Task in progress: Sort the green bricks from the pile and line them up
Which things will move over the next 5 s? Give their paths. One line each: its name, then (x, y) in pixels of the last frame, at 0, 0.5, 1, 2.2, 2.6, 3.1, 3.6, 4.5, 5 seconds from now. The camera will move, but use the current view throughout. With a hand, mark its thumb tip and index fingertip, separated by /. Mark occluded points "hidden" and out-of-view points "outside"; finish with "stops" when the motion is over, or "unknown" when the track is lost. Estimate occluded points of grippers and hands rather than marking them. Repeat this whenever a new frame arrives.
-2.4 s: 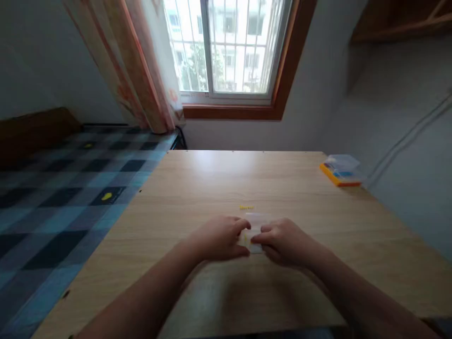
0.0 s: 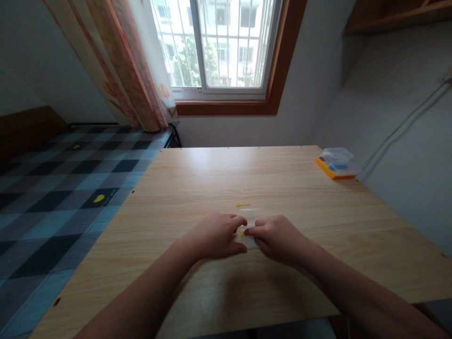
tiny yellow brick: (237, 205) (237, 205) (237, 205) (236, 206) hidden hidden hidden (243, 234) (243, 234)
left hand: (244, 250)/(245, 232) (244, 250)/(244, 232) (244, 250)/(245, 231) (233, 210)/(237, 208) (222, 208)/(224, 211) (221, 209)/(221, 211) (244, 237)/(247, 236) (244, 250)/(245, 235) (243, 251)/(246, 229)
right hand: (254, 237)/(247, 237) (253, 238)/(247, 238) (253, 238)/(246, 238) (260, 231)/(250, 232) (271, 219)/(260, 218) (273, 215)/(263, 216) (275, 217)/(264, 218) (266, 240)/(253, 247) (259, 238)/(248, 239)

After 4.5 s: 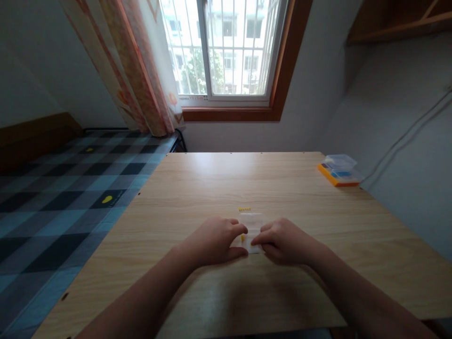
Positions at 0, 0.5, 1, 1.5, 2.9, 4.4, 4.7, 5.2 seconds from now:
tiny yellow brick: (239, 210) (239, 210) (239, 210) (239, 210) (236, 211) (245, 239) stops
left hand: (243, 254)/(245, 240) (243, 255)/(246, 234) (243, 255)/(246, 236) (243, 255)/(245, 236) (232, 213)/(234, 214) (242, 247)/(247, 231) (245, 251)/(248, 230) (246, 255)/(250, 233)
right hand: (265, 246)/(253, 252) (259, 243)/(248, 244) (256, 242)/(248, 243) (255, 241)/(246, 241) (266, 231)/(254, 232) (266, 244)/(254, 250) (262, 245)/(251, 253) (258, 245)/(260, 254)

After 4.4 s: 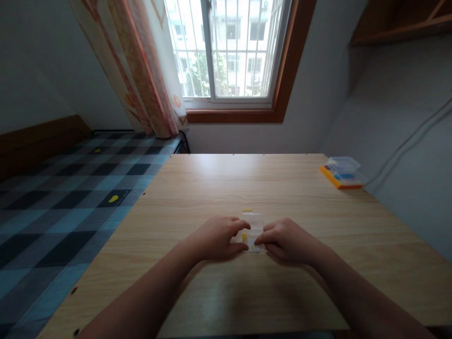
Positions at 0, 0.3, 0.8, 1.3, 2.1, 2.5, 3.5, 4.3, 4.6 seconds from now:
left hand: (244, 248)/(249, 232) (246, 251)/(250, 231) (248, 255)/(252, 234) (250, 257)/(252, 235) (249, 256)/(253, 235) (249, 256)/(252, 235) (249, 255)/(252, 235) (248, 255)/(252, 236) (246, 252)/(244, 250)
right hand: (268, 244)/(256, 250) (264, 246)/(253, 254) (260, 246)/(262, 255) (263, 247)/(265, 255) (258, 248)/(261, 257) (257, 248)/(259, 256) (257, 247)/(259, 255) stops

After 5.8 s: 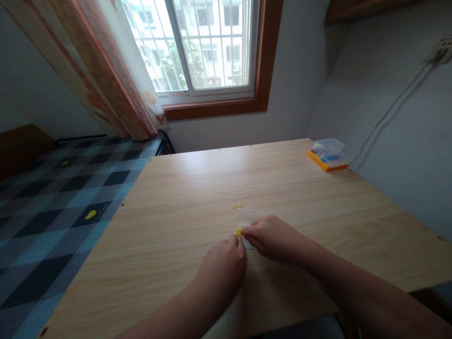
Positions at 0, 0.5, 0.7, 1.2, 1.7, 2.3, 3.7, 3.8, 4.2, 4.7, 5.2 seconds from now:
tiny yellow brick: hidden hidden hidden (240, 206) (240, 206) (240, 206) (256, 191) (259, 187) (249, 242) (249, 245) (249, 247)
left hand: (230, 256)/(241, 244) (230, 255)/(241, 244) (230, 258)/(240, 257) (251, 261)/(243, 264) (219, 205)/(224, 202) (234, 206)/(234, 200) (233, 206)/(235, 207) (232, 205)/(234, 207) (227, 206)/(229, 208) (229, 206)/(229, 207) (219, 194)/(216, 207)
right hand: (249, 237)/(253, 244) (250, 238)/(254, 244) (251, 240)/(255, 247) (266, 199)/(262, 199) (256, 201)/(250, 197) (242, 199)/(240, 198) (256, 191)/(255, 194) (261, 188)/(259, 190) (259, 241)/(257, 249) (255, 243)/(259, 252) (260, 241)/(254, 249)

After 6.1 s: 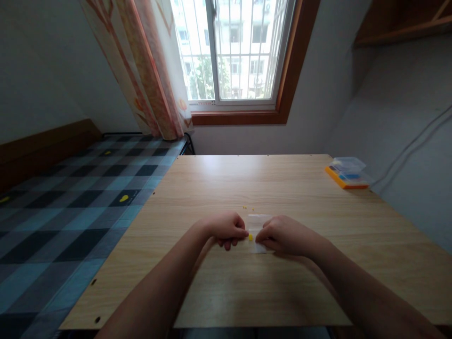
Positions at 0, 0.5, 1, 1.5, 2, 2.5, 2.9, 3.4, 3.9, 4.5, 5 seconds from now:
left hand: (249, 239)/(240, 242) (248, 242)/(242, 244) (248, 241)/(243, 244) (248, 240)/(242, 243) (251, 243)/(242, 243) (249, 241)/(241, 244) (249, 240)/(242, 244) (248, 242)/(242, 244) (249, 242)/(242, 244) (244, 245)/(242, 246) (244, 246)/(236, 251)
right hand: (266, 242)/(266, 251) (262, 240)/(265, 249) (265, 241)/(266, 249) (267, 242)/(263, 249) (274, 248)/(264, 252) (264, 241)/(259, 248) stops

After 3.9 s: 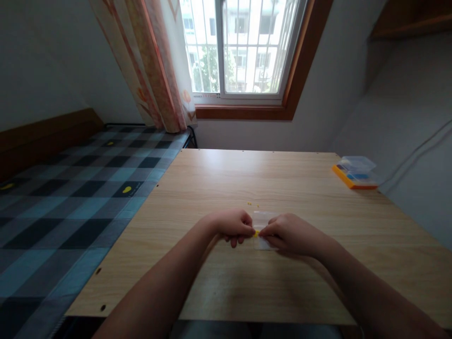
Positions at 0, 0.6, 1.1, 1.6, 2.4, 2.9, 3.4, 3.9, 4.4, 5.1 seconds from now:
tiny yellow brick: (258, 205) (258, 205) (258, 205) (258, 205) (258, 205) (258, 205) (258, 205) (257, 205) (273, 206) hidden
left hand: (254, 238)/(246, 239) (249, 241)/(247, 242) (249, 241)/(241, 246) (253, 250)/(253, 248) (250, 252)/(254, 251) (252, 245)/(248, 240) (258, 253)/(259, 225) (258, 255)/(259, 225) (258, 254)/(260, 227) (256, 253)/(255, 213)
right hand: (269, 239)/(267, 246) (269, 238)/(269, 247) (268, 239)/(267, 246) (268, 240)/(264, 246) (273, 245)/(266, 252) (278, 209)/(272, 210) (272, 198)/(266, 194) (262, 208)/(257, 207) (275, 207)/(273, 209) (272, 230)/(268, 237)

